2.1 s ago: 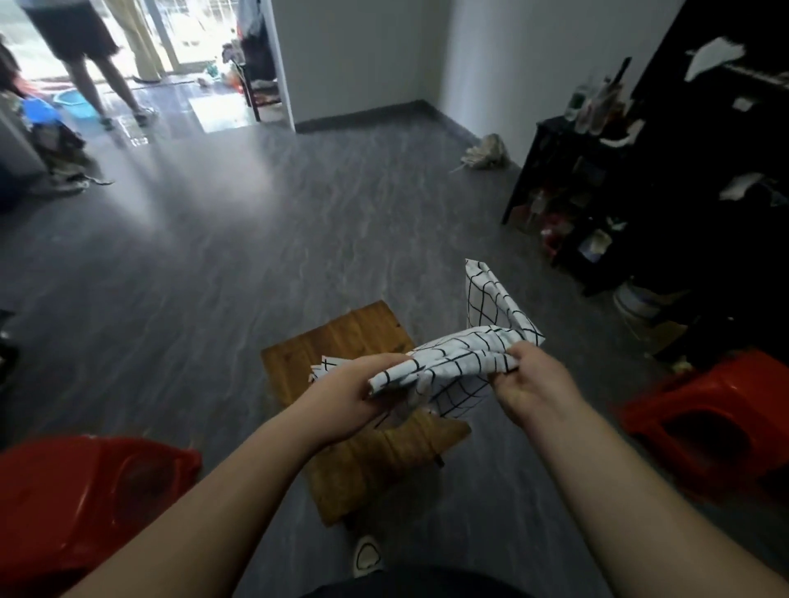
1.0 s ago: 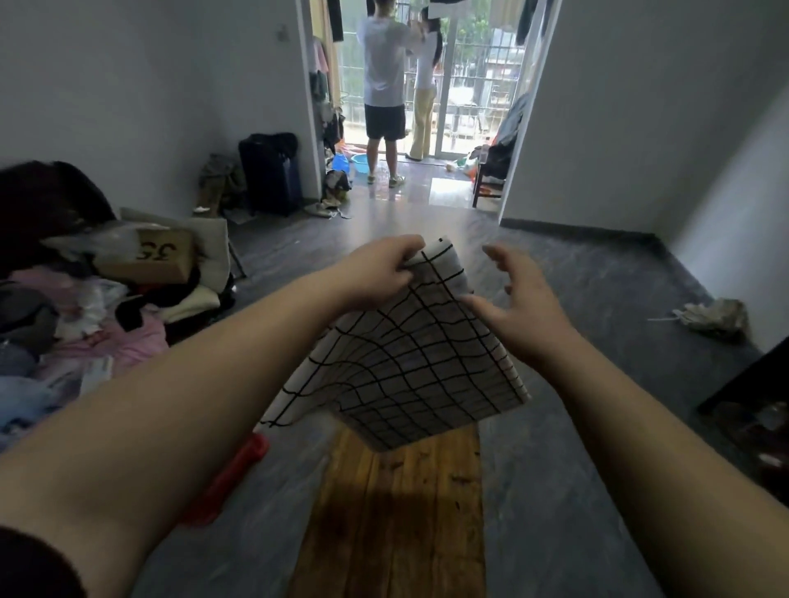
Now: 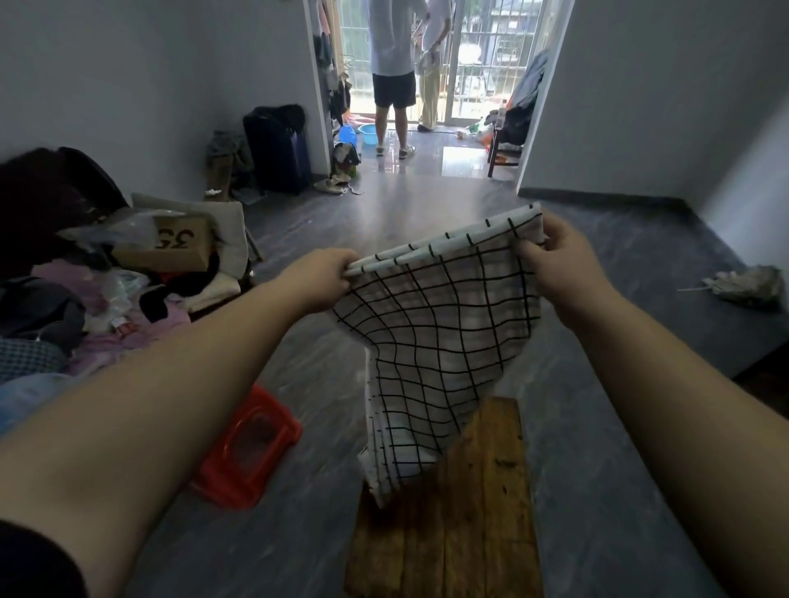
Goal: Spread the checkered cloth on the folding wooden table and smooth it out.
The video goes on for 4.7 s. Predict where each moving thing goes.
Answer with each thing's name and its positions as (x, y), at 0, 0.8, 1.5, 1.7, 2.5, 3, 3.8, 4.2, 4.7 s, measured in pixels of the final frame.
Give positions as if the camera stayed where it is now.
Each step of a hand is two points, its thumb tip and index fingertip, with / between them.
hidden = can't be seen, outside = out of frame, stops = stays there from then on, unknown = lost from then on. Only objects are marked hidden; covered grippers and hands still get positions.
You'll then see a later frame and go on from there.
white checkered cloth: (438, 333) (440, 369) (432, 403) (422, 403) (408, 375) (373, 382) (460, 241) (472, 184) (454, 224)
left hand: (347, 282)/(355, 284) (378, 288)/(388, 287) (446, 316)/(440, 317) (464, 312)/(450, 322) (352, 285)/(349, 287) (277, 259)/(280, 261) (372, 113)/(378, 117) (380, 73)/(386, 72) (379, 168)/(384, 166)
right hand: (511, 240)/(506, 221) (529, 305)/(520, 286) (480, 301)/(467, 317) (471, 318)/(459, 318) (506, 315)/(506, 312) (500, 303)/(506, 309) (581, 124)/(584, 132) (597, 93)/(591, 100) (569, 196)/(563, 198)

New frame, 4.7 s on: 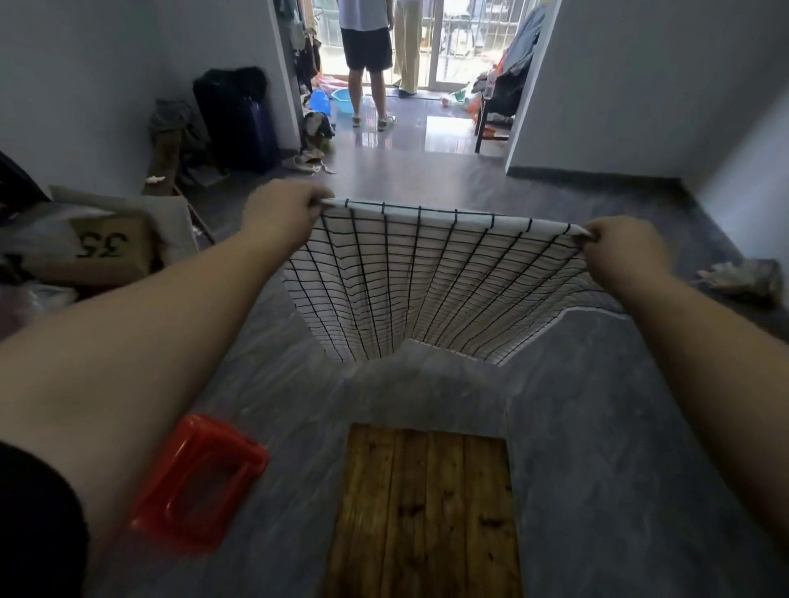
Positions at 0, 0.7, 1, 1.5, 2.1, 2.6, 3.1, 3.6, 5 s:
white checkered cloth: (432, 281) (433, 412) (424, 496) (429, 588) outside outside (413, 595) (410, 588) outside
left hand: (322, 205)/(331, 199) (321, 401)/(331, 392) (305, 497)/(317, 478) outside outside outside outside outside outside
right hand: (591, 245)/(581, 246) (566, 439)/(544, 434) (569, 538)/(551, 530) outside outside outside outside outside outside

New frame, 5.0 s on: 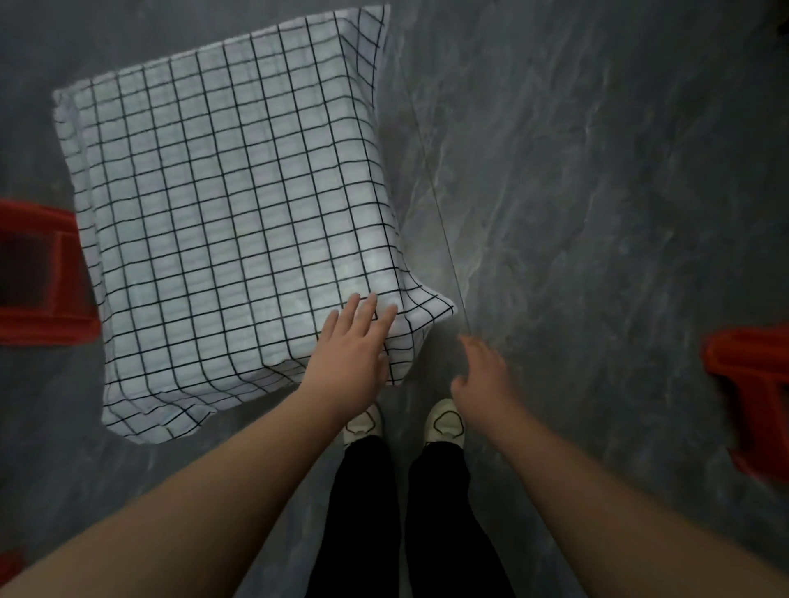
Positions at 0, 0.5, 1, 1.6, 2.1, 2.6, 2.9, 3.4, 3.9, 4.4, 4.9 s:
white checkered cloth: (240, 216) (236, 221) (252, 227) (242, 225) (239, 223) (232, 221) (238, 222) (239, 221) (237, 210) (226, 213) (226, 213)
left hand: (384, 351)/(390, 298) (397, 336)/(406, 312) (400, 333)/(408, 308) (402, 340)/(413, 312) (402, 338)/(409, 323) (390, 336)/(368, 278) (384, 329)/(367, 280) (386, 334)/(368, 277) (372, 349)/(350, 292) (239, 393)/(211, 345) (121, 428)/(84, 385)
right hand: (457, 378)/(462, 335) (435, 335)/(431, 307) (452, 327)/(449, 313) (461, 371)/(460, 359) (479, 381)/(482, 364) (404, 334)/(405, 306) (413, 334)/(399, 318) (414, 348)/(411, 322) (402, 347)/(394, 306) (275, 371)/(270, 323) (151, 407)/(142, 361)

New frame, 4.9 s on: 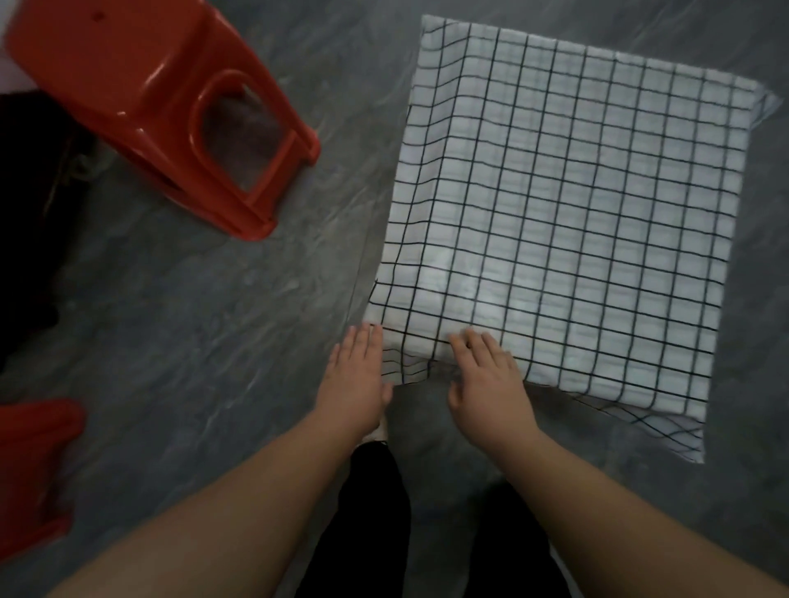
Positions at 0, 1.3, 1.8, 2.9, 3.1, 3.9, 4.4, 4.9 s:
white checkered cloth: (561, 222) (536, 236) (545, 230) (576, 213) (576, 213) (589, 209) (567, 187) (583, 124)
left hand: (388, 377)/(373, 319) (368, 365)/(381, 371) (356, 356)/(338, 334) (428, 350)/(435, 291) (491, 357)/(509, 323) (442, 247)/(400, 221) (432, 220)/(423, 200) (424, 128)/(426, 97)
right hand: (454, 379)/(455, 329) (433, 367)/(428, 311) (434, 372)/(427, 312) (492, 356)/(504, 310) (544, 377)/(558, 345) (550, 305)/(555, 264) (508, 257)/(511, 236) (470, 138)/(484, 99)

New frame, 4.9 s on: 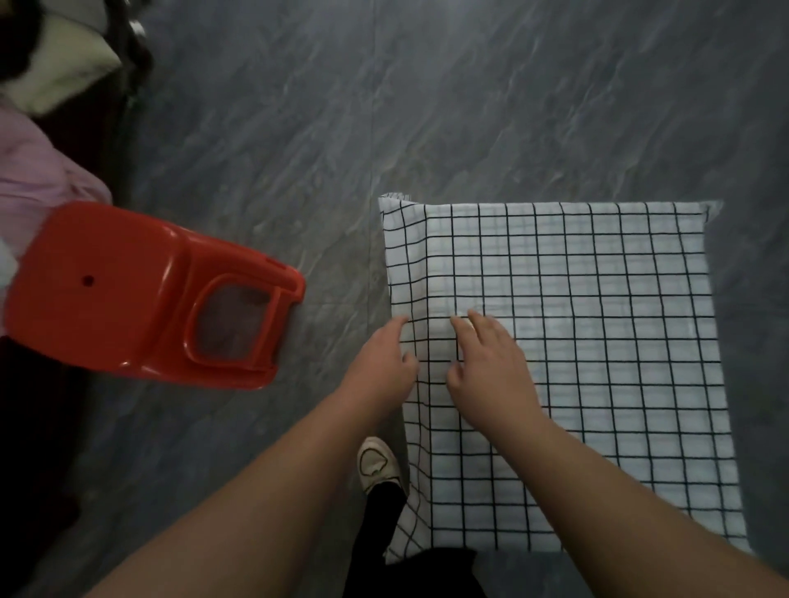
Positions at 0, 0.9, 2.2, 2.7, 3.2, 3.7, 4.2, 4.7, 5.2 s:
white checkered cloth: (561, 367) (411, 400) (548, 272) (538, 280) (532, 266) (537, 278) (553, 284) (562, 284) (556, 278)
left hand: (410, 351)/(404, 312) (78, 366)/(109, 285) (390, 192)/(387, 184) (404, 201)/(390, 210) (374, 200)/(376, 206) (408, 217)/(434, 198) (423, 226)/(426, 230) (396, 220)/(404, 210) (384, 216)/(396, 207)
right hand: (455, 360)/(459, 314) (195, 409)/(259, 330) (442, 223)/(464, 197) (427, 227)/(449, 203) (426, 230)/(448, 201) (429, 234)/(454, 197) (440, 236)/(468, 217) stops

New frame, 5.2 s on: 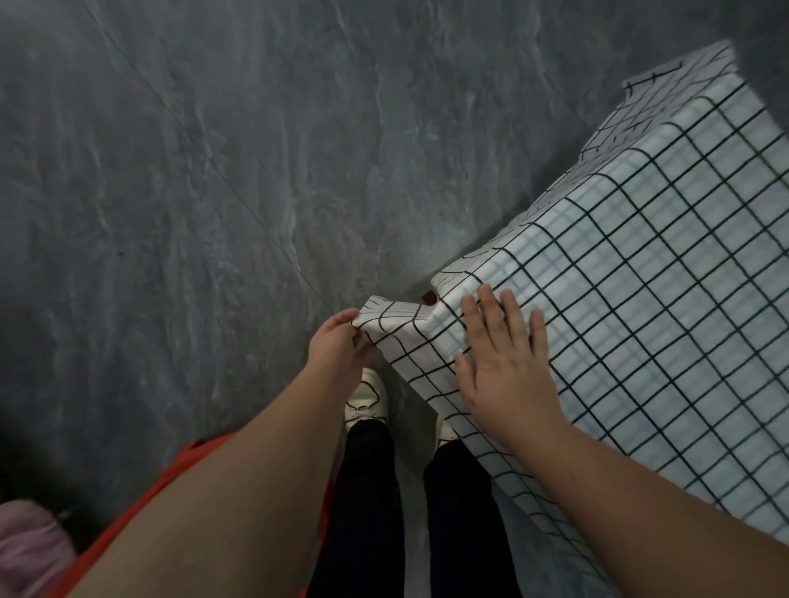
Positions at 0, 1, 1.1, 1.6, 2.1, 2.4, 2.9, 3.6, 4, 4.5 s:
white checkered cloth: (653, 314) (702, 339) (702, 343) (735, 359) (765, 384) (752, 380) outside (753, 309) (765, 324) (734, 389)
left hand: (358, 340)/(361, 316) (414, 348)/(440, 281) (428, 345)/(454, 269) (504, 291)/(496, 272) (530, 284)/(543, 245) (533, 277)/(538, 237) (609, 189)/(593, 165) (735, 61)/(709, 95) (739, 61)/(715, 72) (677, 247)/(708, 211)
right hand: (462, 351)/(474, 296) (467, 347)/(475, 285) (487, 346)/(486, 282) (570, 365)/(603, 309) (610, 356)/(634, 301) (614, 354)/(650, 301) (710, 256)/(703, 230) (745, 64)/(707, 89) (751, 76)/(738, 79) (720, 307)/(771, 271)

